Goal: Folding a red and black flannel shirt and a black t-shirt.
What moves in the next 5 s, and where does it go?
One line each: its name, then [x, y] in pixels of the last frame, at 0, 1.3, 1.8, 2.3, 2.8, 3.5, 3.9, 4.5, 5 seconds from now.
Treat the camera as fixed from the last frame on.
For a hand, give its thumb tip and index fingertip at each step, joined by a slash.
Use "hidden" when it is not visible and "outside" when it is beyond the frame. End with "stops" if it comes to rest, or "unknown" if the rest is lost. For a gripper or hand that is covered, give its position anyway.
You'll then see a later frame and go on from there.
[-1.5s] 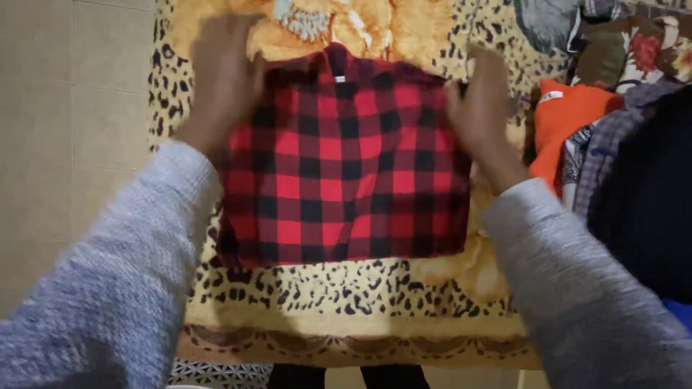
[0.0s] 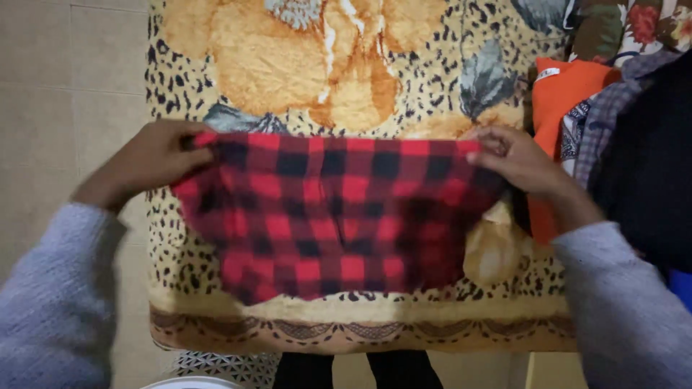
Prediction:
red and black flannel shirt: [341, 214] [269, 171] [258, 180] [262, 194] [264, 196] [271, 205] [330, 239] [337, 228] [332, 226]
left hand: [208, 160]/[217, 150] [240, 161]/[247, 152] [209, 156]/[192, 158] [234, 173]/[232, 164] [240, 202]/[241, 183] [245, 231]/[168, 164] [289, 266]/[272, 216] [299, 229]/[264, 184] [328, 257]/[327, 216]
right hand: [471, 160]/[469, 146] [237, 266]/[241, 201] [292, 193]/[317, 168] [294, 261]/[286, 242] [318, 201]/[324, 189] [347, 219]/[378, 162] [399, 193]/[396, 167] [374, 218]/[395, 190] [330, 257]/[340, 216]

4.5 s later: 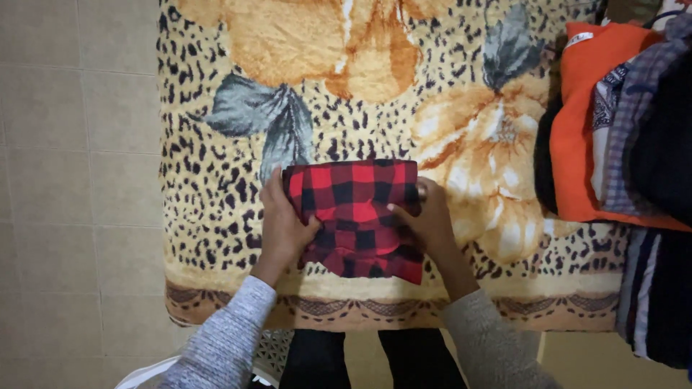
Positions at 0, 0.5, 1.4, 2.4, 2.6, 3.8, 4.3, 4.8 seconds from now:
red and black flannel shirt: [355, 218] [350, 216] [358, 224] [370, 217] [367, 218] [531, 316] outside outside
left hand: [318, 218]/[284, 173] [346, 247]/[345, 206] [317, 166]/[299, 159] [343, 230]/[355, 159] [341, 233]/[347, 170] [520, 325]/[508, 270] outside outside
right hand: [392, 209]/[413, 181] [348, 247]/[358, 206] [413, 176]/[419, 187] [361, 241]/[424, 203] [370, 240]/[439, 223] [580, 306]/[533, 278] outside outside

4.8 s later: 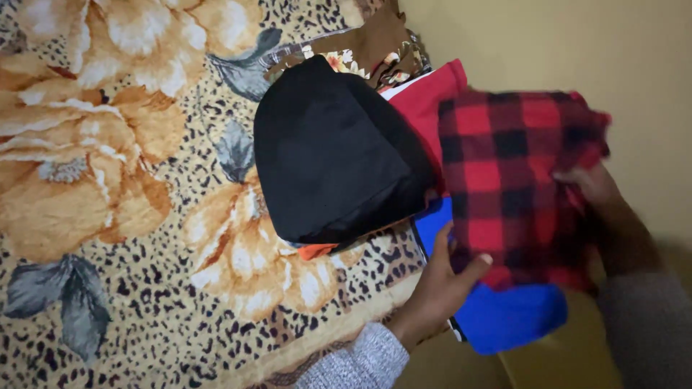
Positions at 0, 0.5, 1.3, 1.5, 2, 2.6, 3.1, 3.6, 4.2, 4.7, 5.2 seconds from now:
red and black flannel shirt: [519, 189] [490, 112] outside stops
left hand: [492, 261]/[460, 219] [509, 233]/[465, 196] [352, 265]/[354, 245] [272, 313]/[278, 293] outside outside outside outside outside outside outside
right hand: [557, 176]/[555, 157] [504, 103]/[497, 85] [420, 213]/[419, 205] [311, 299]/[304, 287] outside outside outside outside outside outside outside

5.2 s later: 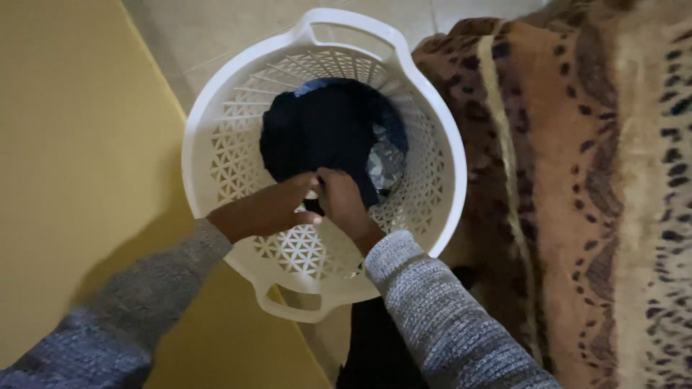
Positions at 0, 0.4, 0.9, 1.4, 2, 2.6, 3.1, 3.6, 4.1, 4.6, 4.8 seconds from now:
black t-shirt: [327, 138] [334, 178] [400, 260] [538, 342] outside outside outside outside outside outside outside
left hand: [316, 223]/[315, 188] [311, 228]/[330, 185] [460, 316]/[456, 291] outside unknown
right hand: [318, 185]/[317, 179] [333, 206]/[325, 196] outside/[607, 378] outside outside unknown

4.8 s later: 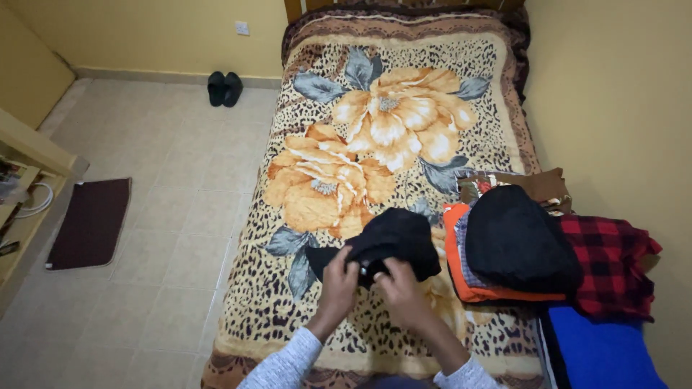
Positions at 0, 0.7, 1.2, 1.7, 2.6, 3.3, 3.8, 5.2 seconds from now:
black t-shirt: [389, 246] [349, 284] [366, 254] [368, 272] [348, 300] [376, 266] [396, 295] [347, 260]
left hand: [357, 262]/[356, 250] [356, 268]/[356, 242] [304, 253]/[296, 238] [339, 242]/[348, 245] [357, 239]/[362, 228] [390, 312]/[408, 304] [364, 262]/[365, 249] [340, 267]/[354, 278]
right hand: [374, 284]/[375, 272] [379, 261]/[393, 230] [402, 244]/[402, 221] [425, 235]/[430, 228] [363, 280]/[354, 268] [389, 284]/[383, 277] [396, 290]/[394, 280] [389, 261]/[383, 261]

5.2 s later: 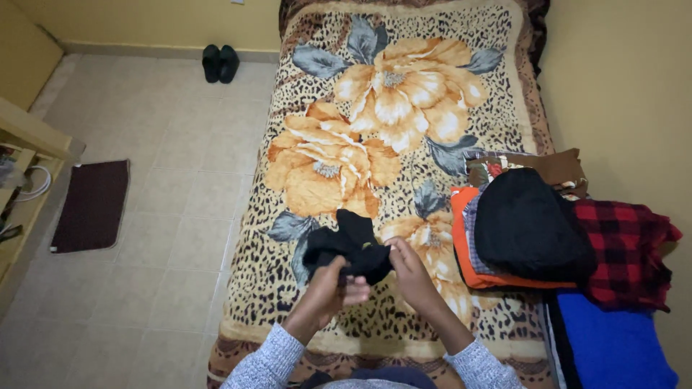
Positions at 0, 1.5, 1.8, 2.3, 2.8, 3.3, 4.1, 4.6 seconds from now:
black t-shirt: [348, 251] [387, 291] [373, 284] [378, 248] [387, 228] [390, 234] [385, 240] [376, 253]
left hand: [341, 258]/[355, 268] [392, 282]/[390, 267] [372, 251]/[372, 241] [359, 236]/[344, 217] [316, 209]/[315, 203] [282, 212]/[287, 196] [271, 233]/[268, 220] [261, 213]/[265, 200]
right hand: [391, 250]/[384, 250] [399, 251]/[395, 262] [379, 263]/[383, 252] [408, 211]/[410, 222] [443, 200]/[449, 190] [460, 203]/[456, 187] [488, 241]/[495, 227] [485, 209]/[492, 201]

